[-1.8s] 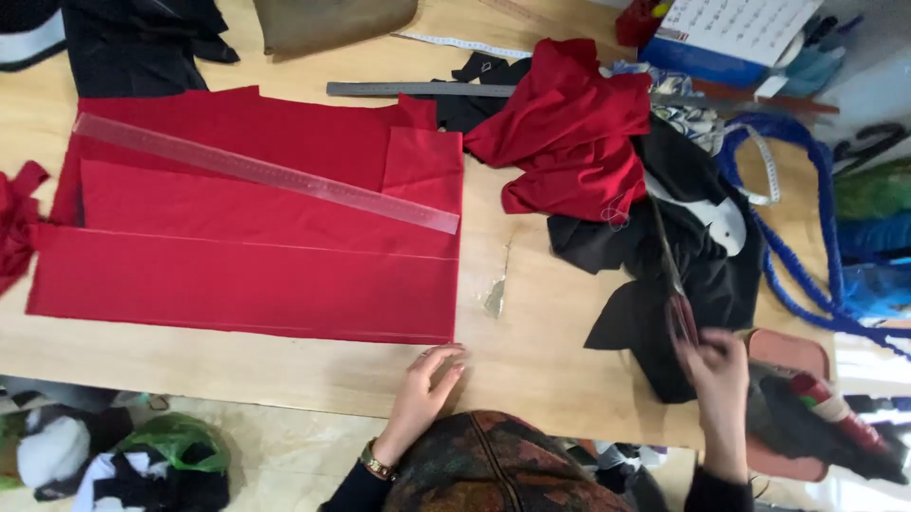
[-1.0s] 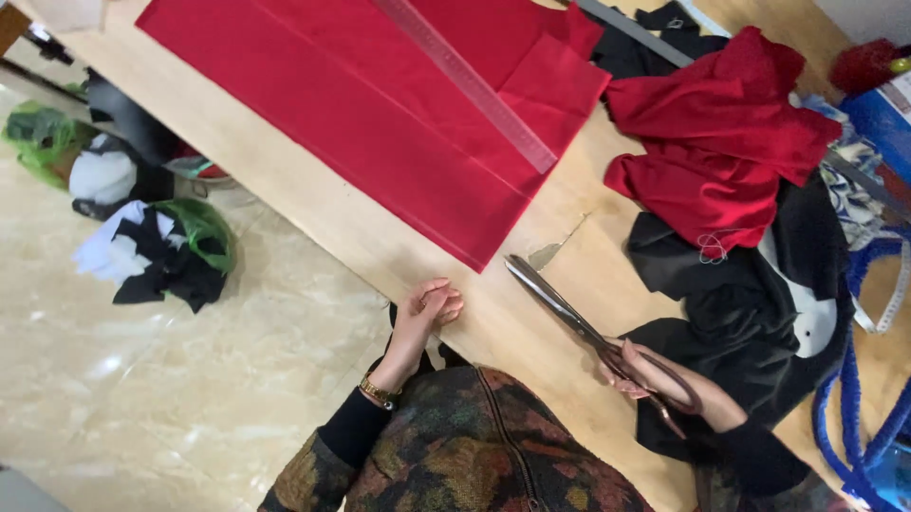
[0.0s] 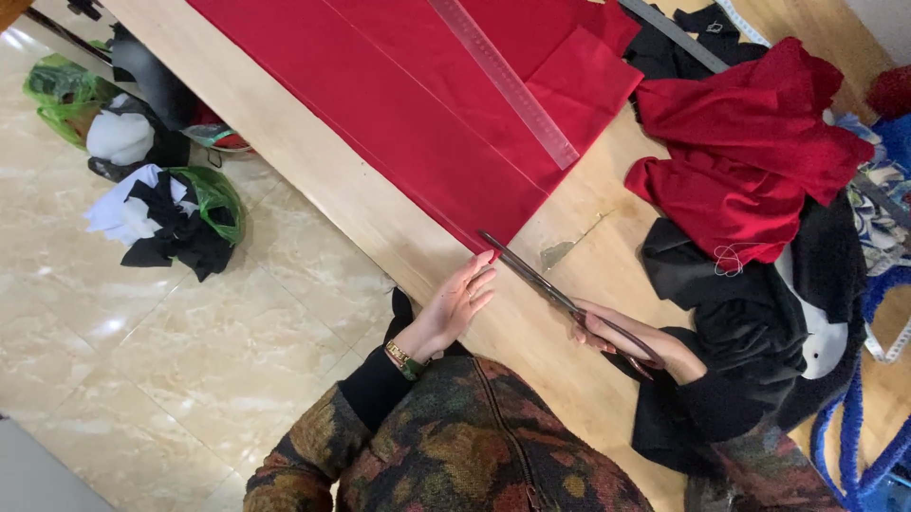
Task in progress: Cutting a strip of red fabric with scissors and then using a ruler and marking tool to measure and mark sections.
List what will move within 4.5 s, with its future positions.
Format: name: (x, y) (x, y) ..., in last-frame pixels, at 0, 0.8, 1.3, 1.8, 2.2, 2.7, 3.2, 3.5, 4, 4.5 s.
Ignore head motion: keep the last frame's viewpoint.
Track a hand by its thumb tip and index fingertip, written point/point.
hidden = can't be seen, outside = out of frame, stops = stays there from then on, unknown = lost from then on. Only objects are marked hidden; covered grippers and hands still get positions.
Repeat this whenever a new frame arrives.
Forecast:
large metal tailor scissors: (567, 304) (559, 307) (556, 303) (531, 278) (529, 277) (508, 253) (501, 248) (494, 241) (488, 240) (470, 229)
thin red fabric strip: hidden hidden hidden hidden hidden (472, 248) (464, 243) (462, 239) (461, 239) (453, 236)
left hand: (476, 258)/(492, 250) (477, 267)/(490, 259) (476, 266)/(492, 258) (476, 269)/(492, 263) stops
right hand: (583, 313)/(555, 321) (560, 311)/(537, 296) (556, 306)/(536, 306) (536, 273)/(531, 304) (533, 278)/(537, 306) (511, 254)/(507, 278) (503, 250)/(504, 277) (494, 238)/(499, 268) (485, 241)/(500, 268) (464, 214)/(493, 258)

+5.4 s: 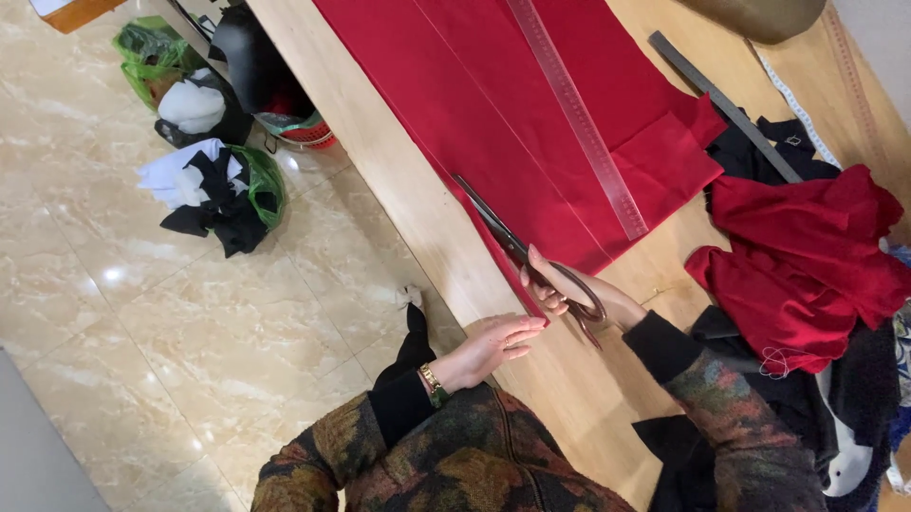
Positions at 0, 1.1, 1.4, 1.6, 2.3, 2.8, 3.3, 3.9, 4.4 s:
large metal tailor scissors: (521, 253) (495, 217) (494, 217) (488, 204) (475, 186) (464, 173) (465, 163) (444, 142) (442, 141)
thin red fabric strip: (505, 269) (489, 248) (487, 246) (484, 241) (480, 235) (475, 223) (456, 195) (449, 181) (444, 171)
left hand: (529, 321)/(545, 321) (529, 318)/(545, 322) (527, 317)/(544, 322) (528, 315)/(545, 322) (530, 316)/(547, 327) (532, 314)/(547, 328) (416, 148)/(401, 135) (409, 127)/(404, 128) (409, 127)/(405, 129)
right hand: (523, 242)/(536, 290) (498, 204)/(499, 251) (498, 211)/(500, 251) (491, 198)/(492, 240) (474, 181)/(483, 222) (459, 165)/(472, 204) (465, 160)/(473, 202) (443, 125)/(454, 178) (443, 133)/(449, 178)

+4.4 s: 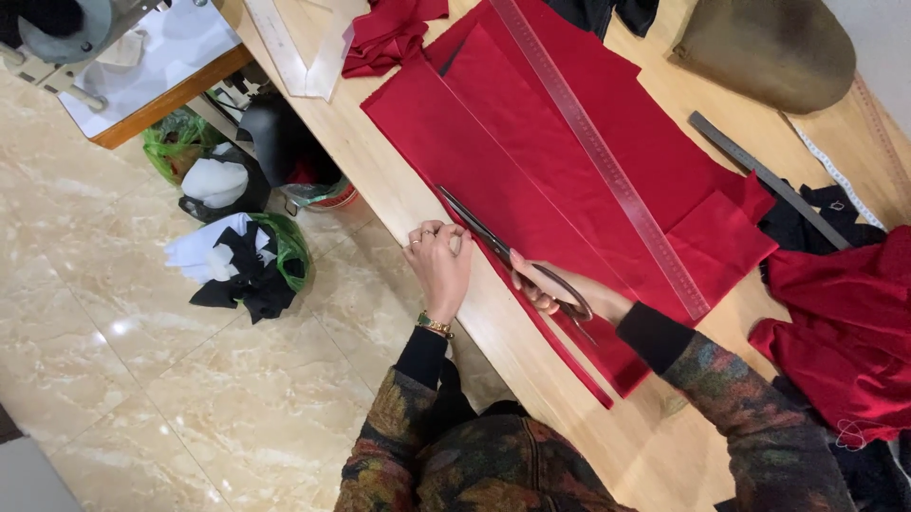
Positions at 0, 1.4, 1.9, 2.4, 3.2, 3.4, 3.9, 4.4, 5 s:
large metal tailor scissors: (508, 257) (474, 216) (457, 196) (445, 183) (431, 169) (430, 167) (416, 157) (416, 162) (671, 373)
thin red fabric strip: (510, 283) (495, 265) (487, 256) (483, 252) (480, 244) (478, 243) (478, 244) (479, 243) (496, 272)
left hand: (467, 236)/(462, 238) (468, 237)/(463, 239) (467, 236)/(462, 237) (467, 235)/(461, 238) (467, 237)/(461, 238) (466, 237)/(461, 238) (468, 237)/(462, 240) (468, 237)/(462, 239) (506, 285)/(481, 262)
right hand: (511, 253)/(515, 289) (469, 206)/(481, 245) (453, 184)/(467, 227) (438, 171)/(454, 217) (423, 155)/(440, 205) (420, 155)/(437, 203) (408, 146)/(427, 196) (411, 160)/(432, 199) (700, 392)/(681, 419)

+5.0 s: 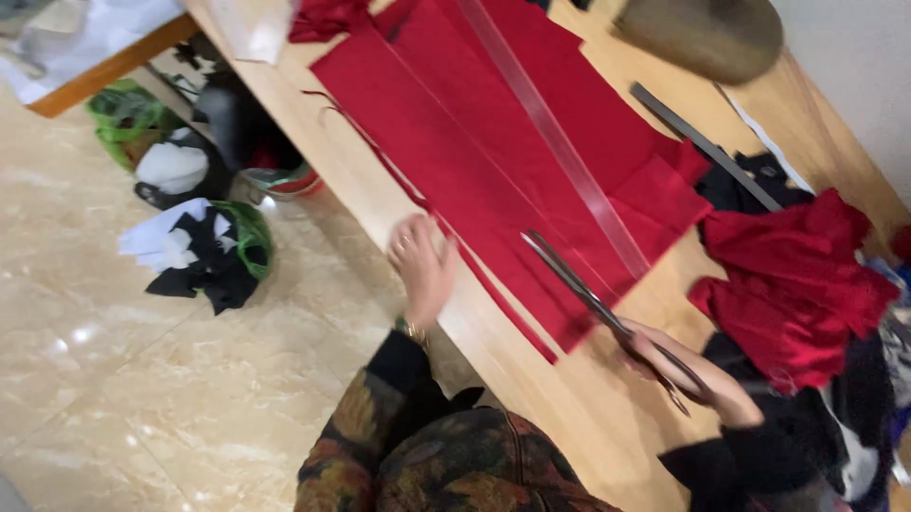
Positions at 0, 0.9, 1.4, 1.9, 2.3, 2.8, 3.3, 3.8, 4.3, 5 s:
large metal tailor scissors: (605, 313) (691, 364) (678, 356) (676, 353) (665, 342) (663, 332) (654, 321) (636, 300) (632, 295) (610, 271)
thin red fabric strip: (440, 225) (420, 211) stops
left hand: (454, 241)/(429, 219) (581, 397)/(581, 338) (581, 396)/(582, 337) stops
right hand: (630, 327)/(616, 357) (705, 366)/(682, 387) (693, 369)/(666, 361) (684, 357)/(658, 363) (669, 349)/(665, 366) (663, 335)/(659, 354) (647, 323)/(657, 346) (632, 301)/(633, 324) (631, 296)/(635, 320) (607, 271)/(616, 302)

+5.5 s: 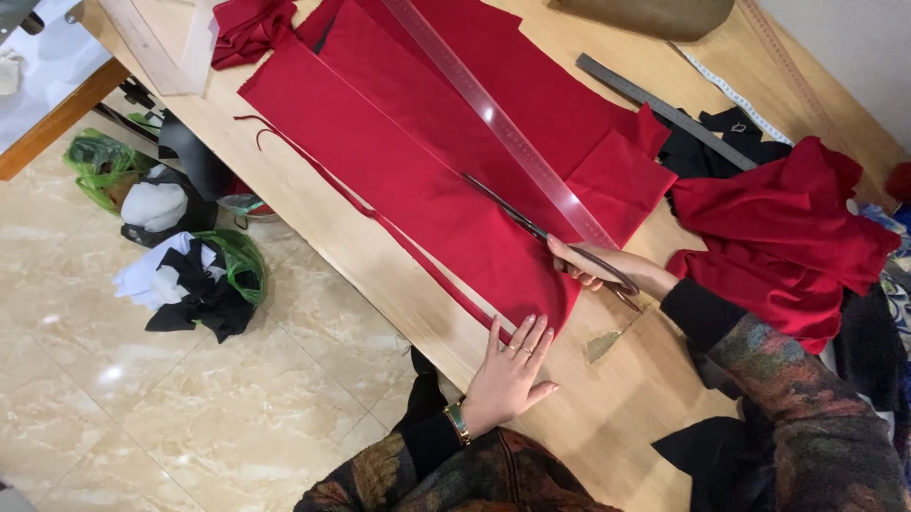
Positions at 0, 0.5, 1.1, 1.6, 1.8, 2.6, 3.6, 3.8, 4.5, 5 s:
large metal tailor scissors: (548, 238) (535, 225) (516, 215) (489, 191) (489, 193) (458, 166) (413, 130) (397, 115) (367, 95) (367, 100)
left hand: (560, 386)/(553, 329) (555, 385)/(551, 328) (531, 375)/(542, 331) (423, 250)/(393, 206) (421, 249)/(392, 208) (418, 245)/(391, 206) (414, 238)/(387, 199) (415, 239)/(388, 198) (413, 241)/(386, 201) (413, 245)/(386, 206)
right hand: (546, 240)/(558, 275) (529, 225)/(548, 257) (512, 215)/(545, 233) (480, 183)/(499, 226) (485, 190)/(507, 227) (455, 163)/(481, 205) (402, 123)/(434, 168) (386, 108)/(418, 156) (354, 86)/(390, 135) (354, 94)/(390, 136)

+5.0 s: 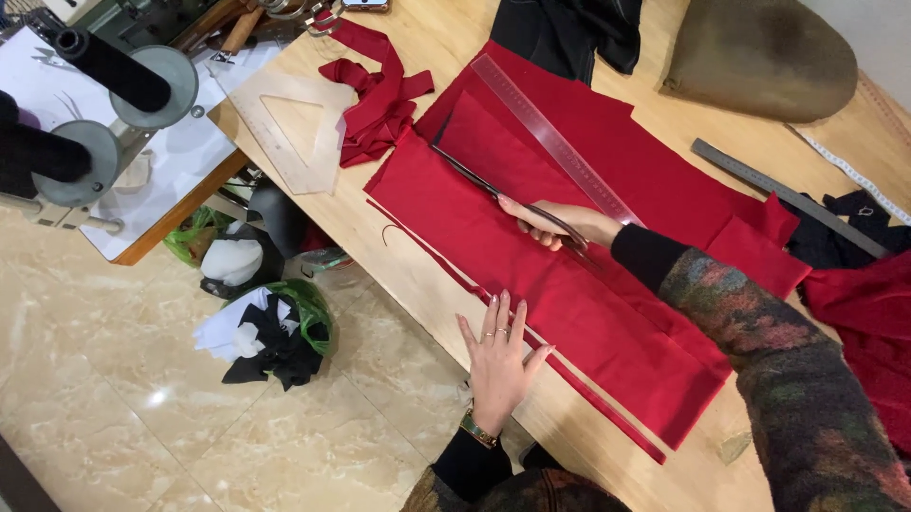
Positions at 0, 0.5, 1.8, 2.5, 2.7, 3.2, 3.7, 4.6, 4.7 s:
large metal tailor scissors: (505, 199) (485, 188) (478, 185) (492, 185) (491, 183) (476, 174) (479, 178) (437, 297) (427, 300)
left hand: (555, 346)/(525, 304) (556, 348)/(524, 305) (476, 330)/(466, 296) (381, 132)/(375, 83) (371, 124)/(369, 79) (373, 128)/(364, 87) (365, 127)/(359, 85) (386, 172)/(377, 171) (386, 169)/(377, 169)
right hand: (497, 197)/(523, 231) (479, 190)/(506, 220) (470, 188)/(498, 223) (487, 190)/(507, 221) (490, 186)/(508, 220) (470, 171)/(489, 209) (475, 175)/(491, 215) (421, 316)/(406, 324) (410, 319)/(398, 327)

